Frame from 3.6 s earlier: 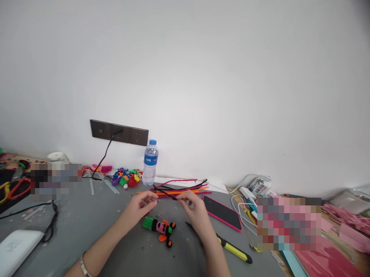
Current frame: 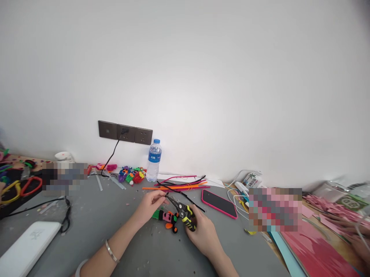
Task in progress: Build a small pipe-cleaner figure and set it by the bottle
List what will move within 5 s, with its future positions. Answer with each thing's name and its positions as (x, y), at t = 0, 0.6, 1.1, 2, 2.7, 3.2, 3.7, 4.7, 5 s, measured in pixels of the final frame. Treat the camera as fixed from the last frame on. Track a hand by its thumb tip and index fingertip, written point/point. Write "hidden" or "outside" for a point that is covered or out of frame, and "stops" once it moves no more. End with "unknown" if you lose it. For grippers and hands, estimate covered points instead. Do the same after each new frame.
yellow and black snips: (187, 216) (187, 217) (188, 218) (187, 224) (188, 225) (187, 225) (188, 226) (197, 228) (220, 228)
left hand: (166, 196)/(167, 198) (167, 198)/(168, 201) (167, 199)/(168, 201) (166, 202)/(167, 208) (166, 199)/(165, 204) (169, 201)/(169, 207) (170, 202)/(171, 208) (160, 194)/(161, 196) (162, 198)/(161, 198)
right hand: (192, 227)/(186, 212) (191, 226)/(186, 214) (192, 228)/(186, 217) (194, 240)/(188, 230) (194, 241)/(187, 230) (193, 243)/(187, 230) (193, 243)/(186, 228) (203, 247)/(195, 223) (222, 240)/(220, 218)

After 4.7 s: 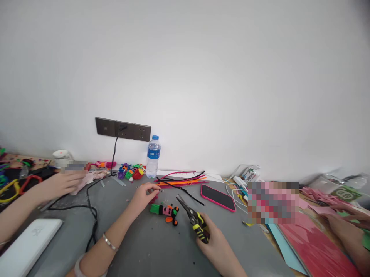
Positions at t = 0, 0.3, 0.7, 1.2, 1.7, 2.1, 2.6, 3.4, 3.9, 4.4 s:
yellow and black snips: (197, 222) (219, 222) (216, 225) (216, 225) (219, 223) (206, 227) (185, 221) (185, 225) (184, 226) (206, 221)
short black pipe-cleaner piece: (159, 190) (161, 192) (162, 194) (162, 195) (163, 192) (168, 193) (168, 192) (168, 198) (167, 197) (165, 197)
left hand: (160, 190)/(160, 191) (162, 193)/(161, 194) (162, 194)/(163, 195) (161, 195)/(163, 194) (162, 192)/(161, 194) (168, 192)/(165, 196) (170, 193)/(168, 197) (166, 200)/(165, 207) (165, 200)/(166, 206) (164, 196)/(165, 201)
right hand: (202, 239)/(194, 217) (221, 232)/(219, 212) (216, 234)/(211, 214) (213, 232)/(215, 212) (220, 232)/(224, 222) (200, 232)/(200, 222) (183, 230)/(184, 225) (190, 238)/(189, 236) (190, 238)/(185, 235) (207, 232)/(203, 221)

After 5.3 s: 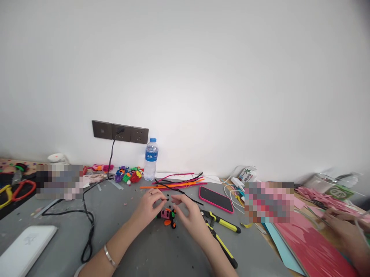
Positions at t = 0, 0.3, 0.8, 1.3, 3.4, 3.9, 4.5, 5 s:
pale pink hot glue gun: (91, 180) (91, 180) (91, 180) (91, 180) hidden (67, 158) (178, 200) (219, 212)
long translucent glue stick: hidden hidden hidden hidden hidden (61, 144) (191, 194) (232, 201)
short black pipe-cleaner piece: (166, 200) (166, 198) (180, 197) (180, 194) hidden hidden hidden hidden
left hand: (163, 199)/(166, 203) (164, 198)/(165, 202) (152, 195)/(152, 197) (151, 201)/(154, 198) unknown
right hand: (176, 206)/(171, 198) (169, 198)/(168, 201) (183, 198)/(180, 200) (181, 195)/(179, 198) (182, 190)/(179, 192) (184, 194)/(178, 193) (177, 205)/(163, 205) (213, 213)/(209, 214)

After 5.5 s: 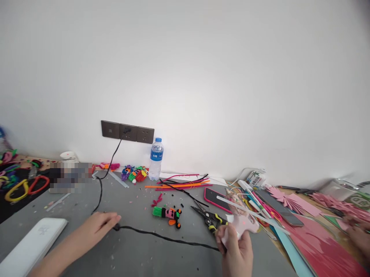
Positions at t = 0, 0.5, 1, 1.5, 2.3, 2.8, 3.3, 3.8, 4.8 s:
pale pink hot glue gun: (240, 224) (211, 218) (207, 217) (207, 215) (209, 214) (202, 217) (193, 218) (192, 217) hidden
long translucent glue stick: (243, 209) (214, 206) (209, 205) (209, 204) (211, 204) (208, 208) (198, 208) (193, 202) (82, 174)
small magenta pipe-cleaner piece: (160, 197) (160, 197) (160, 197) (160, 197) (157, 186) (161, 190) (165, 215) (163, 223) (75, 185)
right hand: (229, 222)/(232, 234) (206, 223)/(203, 232) (202, 221)/(200, 230) (202, 220)/(199, 229) (207, 220)/(196, 218) (195, 222)/(185, 217) (185, 223)/(178, 220) (184, 224)/(177, 220) unknown

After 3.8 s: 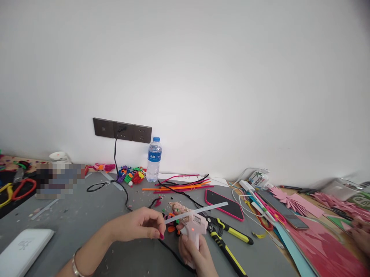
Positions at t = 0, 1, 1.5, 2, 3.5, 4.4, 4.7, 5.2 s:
pale pink hot glue gun: (193, 225) hidden hidden (195, 222) (191, 209) stops
long translucent glue stick: (195, 212) (65, 182) (60, 208) (74, 188) (57, 214) stops
small magenta pipe-cleaner piece: (161, 236) (57, 195) (59, 222) (66, 193) (172, 220) (172, 224) stops
left hand: (164, 235)/(163, 240) (60, 197)/(58, 196) (65, 221)/(63, 228) (68, 198)/(66, 198) (171, 221)/(169, 226) (172, 224)/(169, 230) (173, 225)/(170, 230) (174, 227)/(171, 232)

